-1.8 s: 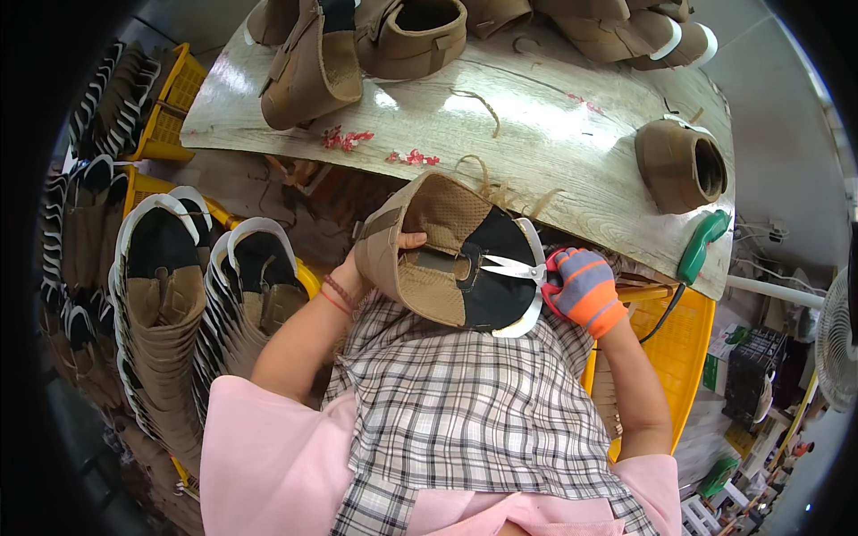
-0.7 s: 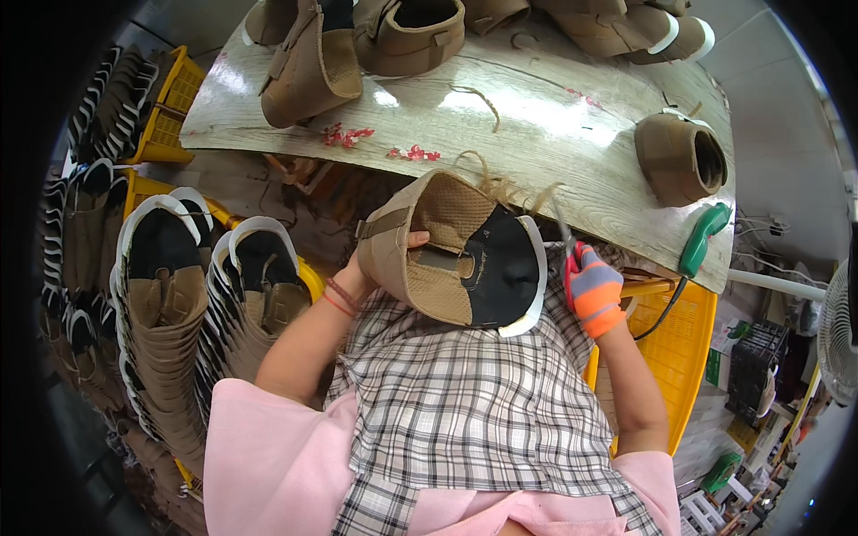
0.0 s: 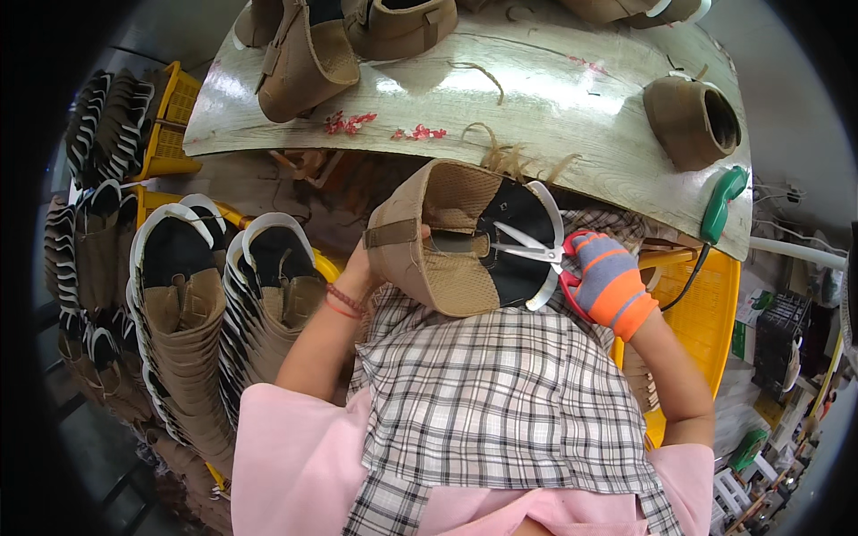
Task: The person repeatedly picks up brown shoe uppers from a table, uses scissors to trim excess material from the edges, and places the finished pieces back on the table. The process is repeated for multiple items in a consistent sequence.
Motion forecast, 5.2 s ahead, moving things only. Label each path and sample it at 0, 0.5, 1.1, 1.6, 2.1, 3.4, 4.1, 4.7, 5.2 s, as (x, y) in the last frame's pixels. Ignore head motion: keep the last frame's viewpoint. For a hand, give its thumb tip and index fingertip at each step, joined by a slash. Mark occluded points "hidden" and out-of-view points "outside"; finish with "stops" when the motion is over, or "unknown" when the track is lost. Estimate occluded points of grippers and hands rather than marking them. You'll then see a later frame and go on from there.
red-handled scissors: (551, 256) (516, 264) (517, 276) (514, 277) (519, 267) (521, 290) (541, 264) (559, 259) (508, 247)
brown shoe upper: (463, 240) (454, 244) (454, 251) (456, 252) (456, 249) (456, 258) (462, 251) (467, 237) (452, 243)
left hand: (414, 232)/(412, 214) (421, 260)/(436, 244) (426, 260)/(438, 254) (430, 261)/(430, 261) (418, 258)/(427, 247) (401, 281)/(400, 275) (412, 264)/(414, 247) (413, 205)/(421, 199) (396, 207)/(403, 193)
right hand: (562, 274)/(569, 253) (531, 278)/(540, 261) (533, 289)/(542, 271) (533, 292)/(540, 272) (535, 276)/(544, 265) (542, 302)/(555, 283) (552, 280)/(561, 261) (556, 268)/(573, 296) (498, 251)/(533, 294)

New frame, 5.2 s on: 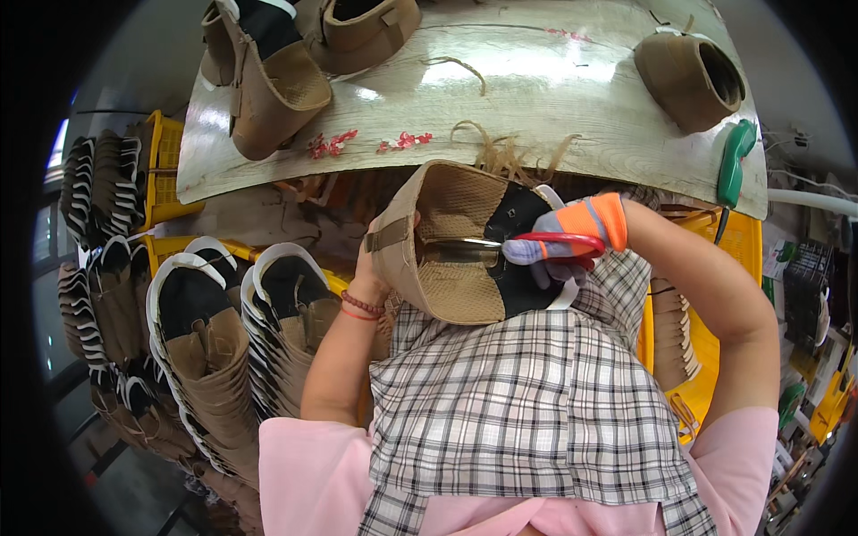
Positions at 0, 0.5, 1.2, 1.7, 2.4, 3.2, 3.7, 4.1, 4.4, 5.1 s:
red-handled scissors: (516, 244) (496, 241) (520, 266) (496, 269) (498, 241) (478, 252) (493, 222) (543, 256) (550, 254) (572, 242)
brown shoe upper: (463, 244) (454, 251) (457, 257) (456, 266) (458, 264) (454, 264) (463, 264) (466, 253) (465, 250) (410, 184)
left hand: (399, 217)/(404, 201) (384, 218)/(397, 206) (407, 287)/(413, 283) (413, 294)/(423, 276) (412, 293)/(425, 275) (411, 295)/(415, 276) (415, 288)/(418, 272) (425, 251)/(416, 242) (378, 241)/(378, 224) (327, 184)/(365, 112)
right hand: (505, 252)/(550, 288) (480, 253)/(539, 281) (526, 315)/(562, 270) (506, 315)/(541, 269) (492, 284)/(543, 264) (519, 254)/(531, 239) (527, 228)/(546, 217) (547, 293)/(572, 258) (545, 296)/(575, 263) (558, 267)/(570, 248)

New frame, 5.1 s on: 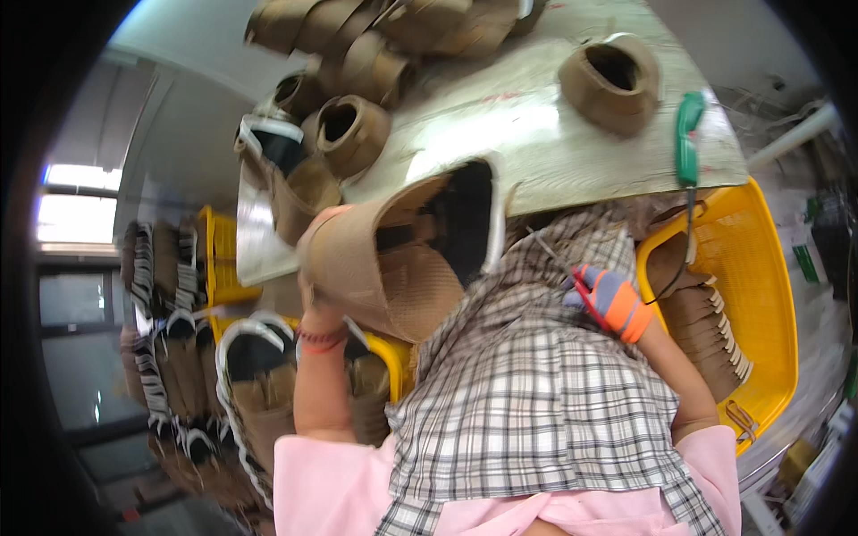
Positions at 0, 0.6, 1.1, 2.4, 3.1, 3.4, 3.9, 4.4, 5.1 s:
red-handled scissors: (571, 273) (584, 280) (598, 273) (541, 259) (545, 257) (559, 247) (556, 250) (504, 252) (506, 248)
brown shoe upper: (402, 252) (625, 71) stops
left hand: (334, 258)/(359, 207) (629, 52)/(651, 63) outside (395, 282)/(420, 285) (427, 273)/(439, 257) (428, 272)/(441, 259) (427, 270)/(441, 256) stops
right hand: (561, 299)/(573, 279) (566, 301)/(565, 288) (579, 300)/(572, 290) (561, 264)/(561, 242) (566, 262)/(565, 243) (575, 259)/(575, 240) (572, 262)/(572, 244) (530, 250)/(524, 230) (529, 252)/(527, 233)

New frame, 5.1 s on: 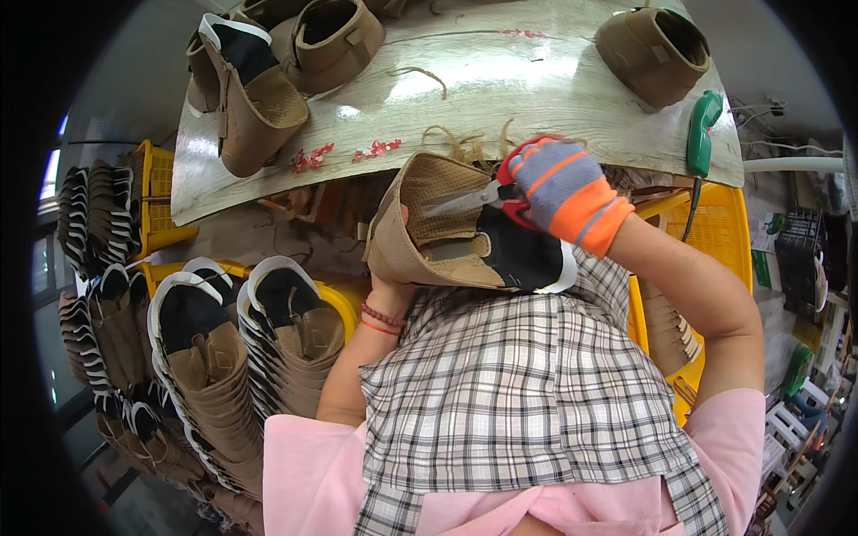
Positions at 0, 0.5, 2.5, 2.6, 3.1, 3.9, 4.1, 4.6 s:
red-handled scissors: (491, 194) (484, 204) (520, 257) (523, 252) (523, 248) (478, 258) (475, 259) (468, 253)
brown shoe upper: (456, 228) (456, 231) (449, 255) (449, 255) (453, 263) (446, 262) stops
left hand: (396, 207)/(418, 194) (396, 205)/(414, 195) (405, 280)/(408, 264) stops
right hand: (516, 202)/(517, 182) (508, 207)/(513, 184) (536, 267)/(538, 243) (537, 266)/(540, 240) (541, 261)/(545, 232) (488, 294)/(519, 252) (486, 297)/(522, 254) (476, 284)/(520, 259)

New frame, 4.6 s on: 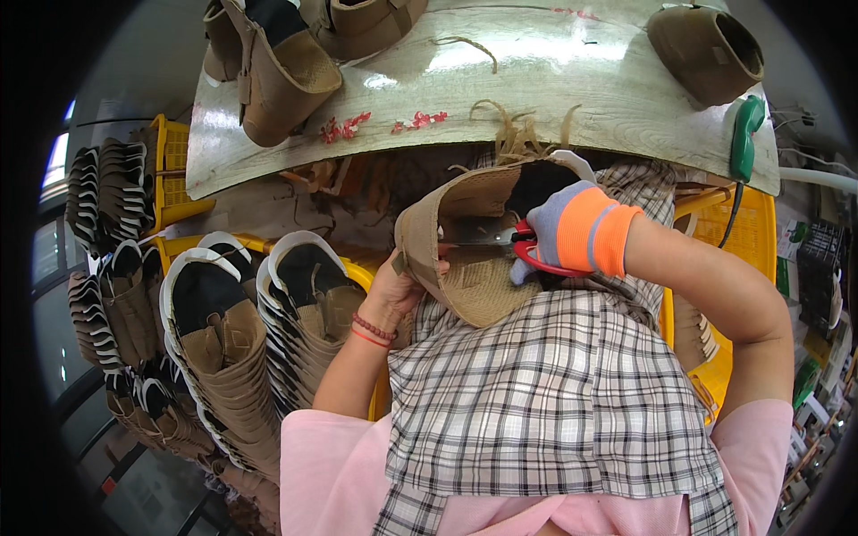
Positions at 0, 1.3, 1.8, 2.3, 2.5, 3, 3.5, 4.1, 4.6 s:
red-handled scissors: (508, 237) (549, 231) (565, 226) (554, 185) (556, 183) (568, 186) (566, 187) (578, 185) (570, 191)
brown shoe upper: (480, 241) (486, 220) (481, 209) (481, 184) (478, 182) (484, 184) (482, 184) outside (716, 45)
left hand: (440, 265)/(441, 240) (423, 208)/(428, 198) (416, 199)/(421, 182) (456, 171)/(466, 158) (451, 166)/(456, 155) (453, 168)/(456, 166) (439, 178)/(440, 163) outside (739, 32)/(754, 48)
right hand: (515, 271)/(561, 247) (548, 262)/(583, 266) (571, 235)/(594, 273) (565, 206)/(577, 182) (569, 201)/(580, 179) (581, 200)/(588, 181) (578, 199)/(586, 182) (578, 200)/(589, 190) (570, 208)/(583, 197)

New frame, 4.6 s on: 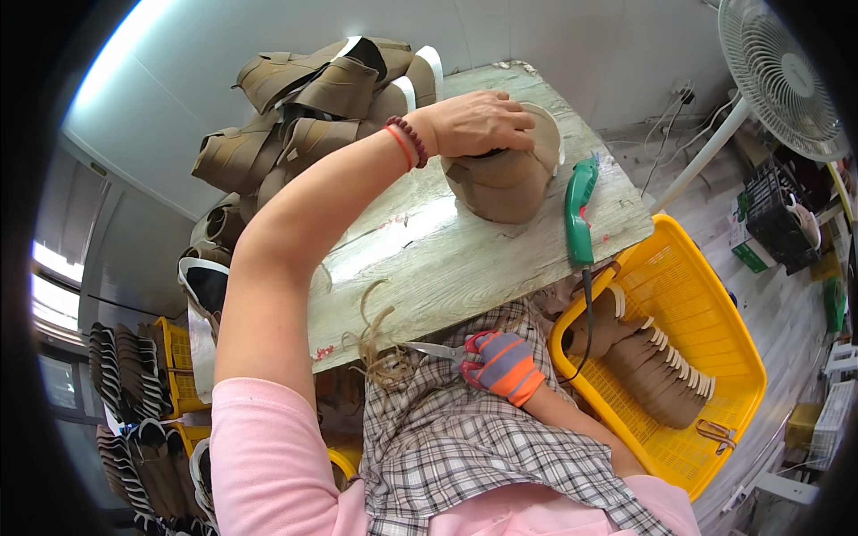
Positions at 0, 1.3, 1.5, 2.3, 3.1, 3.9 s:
red-handled scissors: (459, 354) (556, 305) (487, 330) (457, 350) (426, 354) (426, 344)
brown shoe upper: hidden (354, 386) (392, 390) (407, 383) (402, 385) (401, 387)
left hand: (506, 140)/(527, 140) (288, 397)/(296, 383) (322, 404)/(341, 390) (377, 383)/(373, 369) (371, 376)/(378, 360) (359, 384)/(368, 373)
right hand: (463, 366)/(472, 353) (529, 328)/(533, 308) (493, 353)/(495, 327) (478, 350)/(473, 334) (446, 355)/(441, 338) (441, 348)/(435, 333)

